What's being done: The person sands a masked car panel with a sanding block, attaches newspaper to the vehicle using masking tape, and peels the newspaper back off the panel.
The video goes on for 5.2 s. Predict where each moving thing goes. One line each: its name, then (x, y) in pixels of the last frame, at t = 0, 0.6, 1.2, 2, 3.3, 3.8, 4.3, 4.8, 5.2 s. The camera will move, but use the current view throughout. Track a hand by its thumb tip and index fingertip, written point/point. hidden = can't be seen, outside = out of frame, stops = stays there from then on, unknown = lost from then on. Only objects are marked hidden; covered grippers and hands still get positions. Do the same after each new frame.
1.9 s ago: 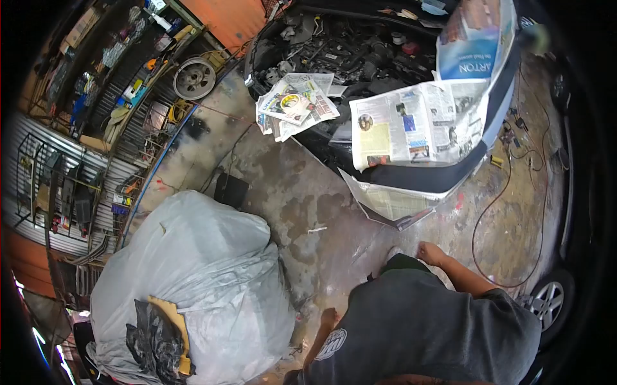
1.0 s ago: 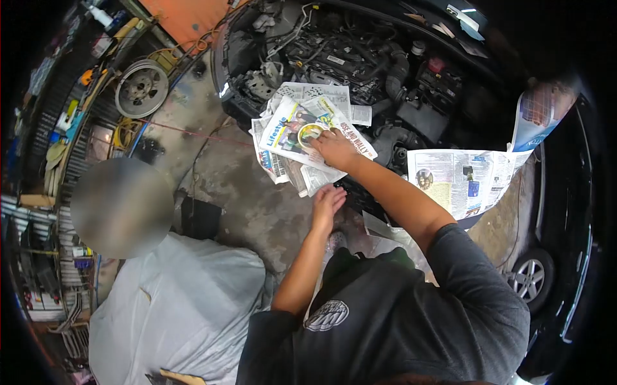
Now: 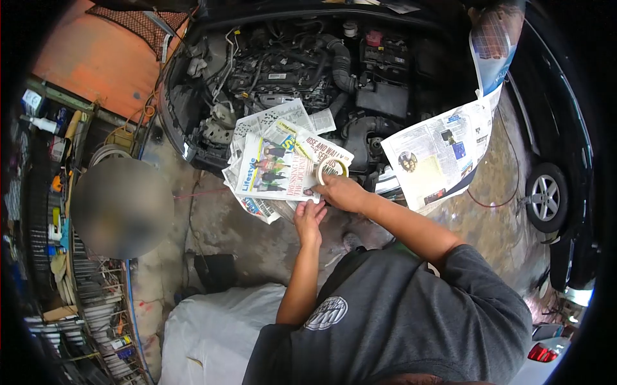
roll of masking tape: (333, 172) (329, 167) (337, 168) (344, 167) (534, 269) (546, 259) (545, 268) (549, 269) (544, 264)
small folded newspaper sheet: (270, 120) (270, 120) (271, 123) (217, 48) (517, 263) (525, 259) (525, 274) (522, 273) (518, 284)
left hand: (310, 200)/(311, 199) (307, 192)/(312, 194) (233, 140)/(229, 141) (178, 74)/(161, 59) (527, 251)/(533, 217) (523, 250)/(523, 245) (527, 286)/(534, 267) (522, 267)/(520, 263) (527, 289)/(526, 286)
right hand: (325, 198)/(316, 191) (326, 192)/(323, 187) (332, 189)/(328, 184) (332, 190)/(328, 176) (521, 282)/(524, 275) (536, 268)/(536, 265) (534, 278)/(536, 274) (537, 278)/(541, 270) (530, 268)/(539, 255)

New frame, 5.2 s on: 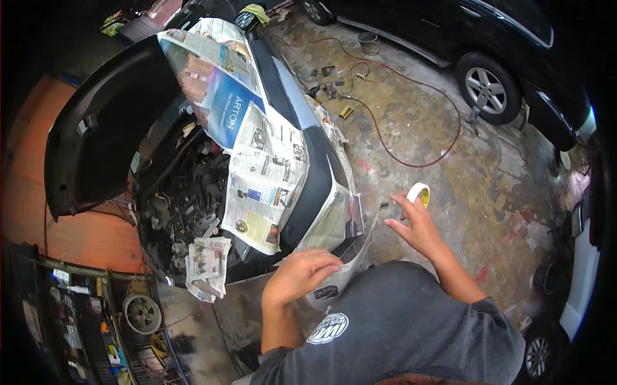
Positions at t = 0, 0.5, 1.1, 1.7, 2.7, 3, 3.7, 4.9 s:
roll of masking tape: (417, 197) (372, 205) (204, 216) (204, 263) (166, 274) (170, 269) (172, 266) hidden
small folded newspaper sheet: (352, 262) (325, 270) (228, 250) (204, 256) (205, 243) stops
large newspaper spread with crosswords and comics: (200, 290) (200, 290) (200, 290) (193, 289) (148, 283) (161, 274) (154, 269) (168, 268)
left hand: (336, 268)/(338, 264) (286, 272)/(285, 266) (216, 288)/(217, 286) (194, 296)/(198, 295) (151, 289)/(158, 282) (165, 282)/(161, 269) (166, 281)/(164, 276) (153, 299)/(150, 293)
right hand: (389, 224)/(394, 197) (367, 228)/(366, 227) (207, 232)/(212, 233) (210, 276)/(210, 275) (167, 298)/(161, 281) (167, 282)/(167, 273) (170, 284)/(166, 276) (196, 223)/(201, 217)

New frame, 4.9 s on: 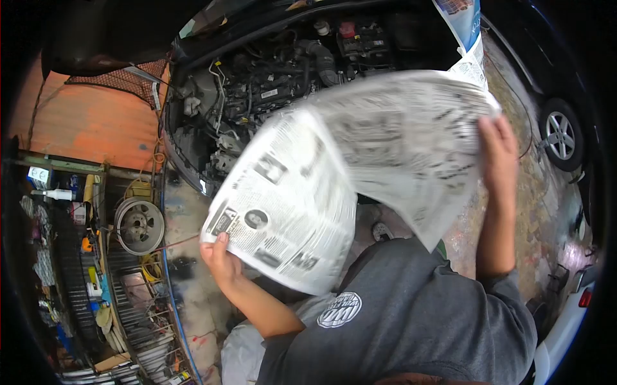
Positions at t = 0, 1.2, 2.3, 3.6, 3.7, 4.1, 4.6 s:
large newspaper spread with crosswords and comics: (342, 173) (550, 245) hidden hidden hidden (511, 1) (506, 1)
left hand: (228, 232)/(217, 217) (457, 131)/(451, 117) (501, 136)/(495, 139) outside outside unknown

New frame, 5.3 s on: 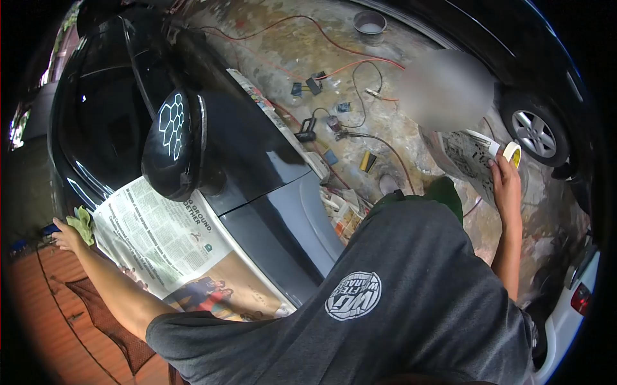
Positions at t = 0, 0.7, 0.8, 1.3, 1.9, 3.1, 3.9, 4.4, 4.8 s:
roll of masking tape: (512, 155) (516, 200) (529, 208) (560, 252) (572, 276) (549, 339) (518, 371) outside outside
large newspaper spread with crosswords and comics: (468, 164) (491, 197) (511, 205) (552, 221) (577, 249) hidden hidden hidden hidden
left hand: (54, 217)/(53, 233) (493, 210)/(512, 184) (505, 217)/(516, 194) (556, 191)/(561, 184) (578, 228)/(587, 222) unknown
right hand: (493, 163)/(496, 158) (497, 212)/(498, 207) (512, 218)/(512, 214) (551, 254)/(550, 252) (571, 265)/(570, 267) (552, 333)/(550, 332) (523, 367)/(522, 366) outside outside

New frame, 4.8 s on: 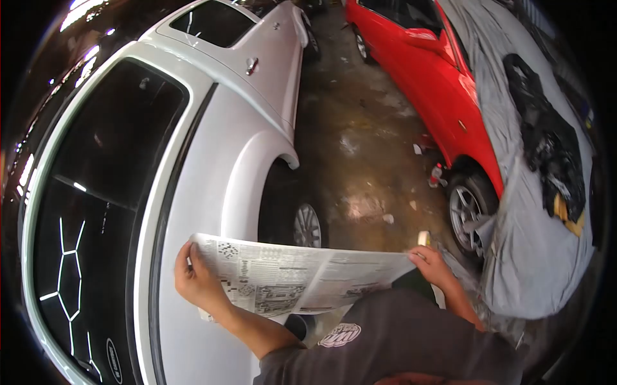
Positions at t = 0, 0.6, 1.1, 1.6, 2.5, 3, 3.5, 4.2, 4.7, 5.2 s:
roll of masking tape: (424, 240) (358, 108) (324, 87) (287, 57) (210, 35) (209, 39) (216, 39) (216, 37) (213, 36) (211, 36)
large newspaper spread with crosswords and comics: (304, 277) (293, 135) (265, 100) (241, 70) (234, 61) stops
left hand: (191, 248)/(188, 245) (194, 162)/(191, 166) (211, 86)/(208, 84) (198, 43)/(195, 44) (208, 43)/(203, 41) stops
right hand: (411, 257)/(411, 255) (353, 120)/(355, 122) (320, 93)/(322, 96) (285, 62)/(287, 65) (219, 37)/(212, 37) (218, 40)/(213, 41) (227, 41)/(221, 40) (225, 39)/(220, 41) (222, 40)/(216, 38) (218, 40)/(213, 39)

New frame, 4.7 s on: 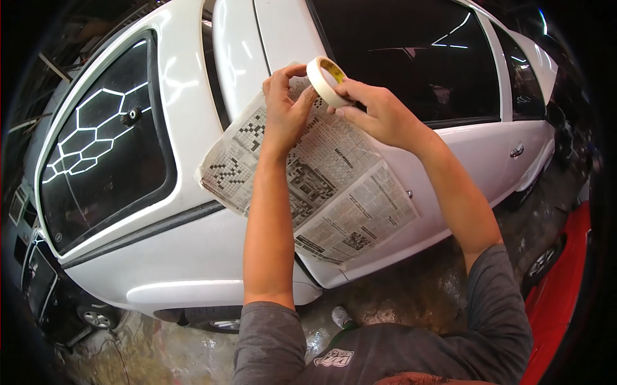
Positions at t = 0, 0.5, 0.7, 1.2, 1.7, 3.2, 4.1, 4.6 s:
roll of masking tape: (331, 83) (340, 74) (341, 74) (342, 70) (341, 80) hidden hidden hidden
large newspaper spread with crosswords and comics: (313, 178) (312, 179) (314, 176) (314, 177) (318, 177) (330, 178) (318, 185) (320, 181)
left hand: (317, 90)/(306, 69) (318, 88)/(311, 83) (318, 90)/(312, 86) (315, 90)/(311, 84) (315, 85)/(308, 84) (364, 160)/(365, 136) (407, 229)/(410, 221) (417, 230)/(418, 228)
right hand: (342, 112)/(334, 96) (345, 99)/(337, 87) (345, 102)/(338, 92) (351, 95)/(348, 93) (339, 105)/(332, 88) (383, 155)/(377, 142) (430, 234)/(434, 245) (430, 233)/(436, 247)

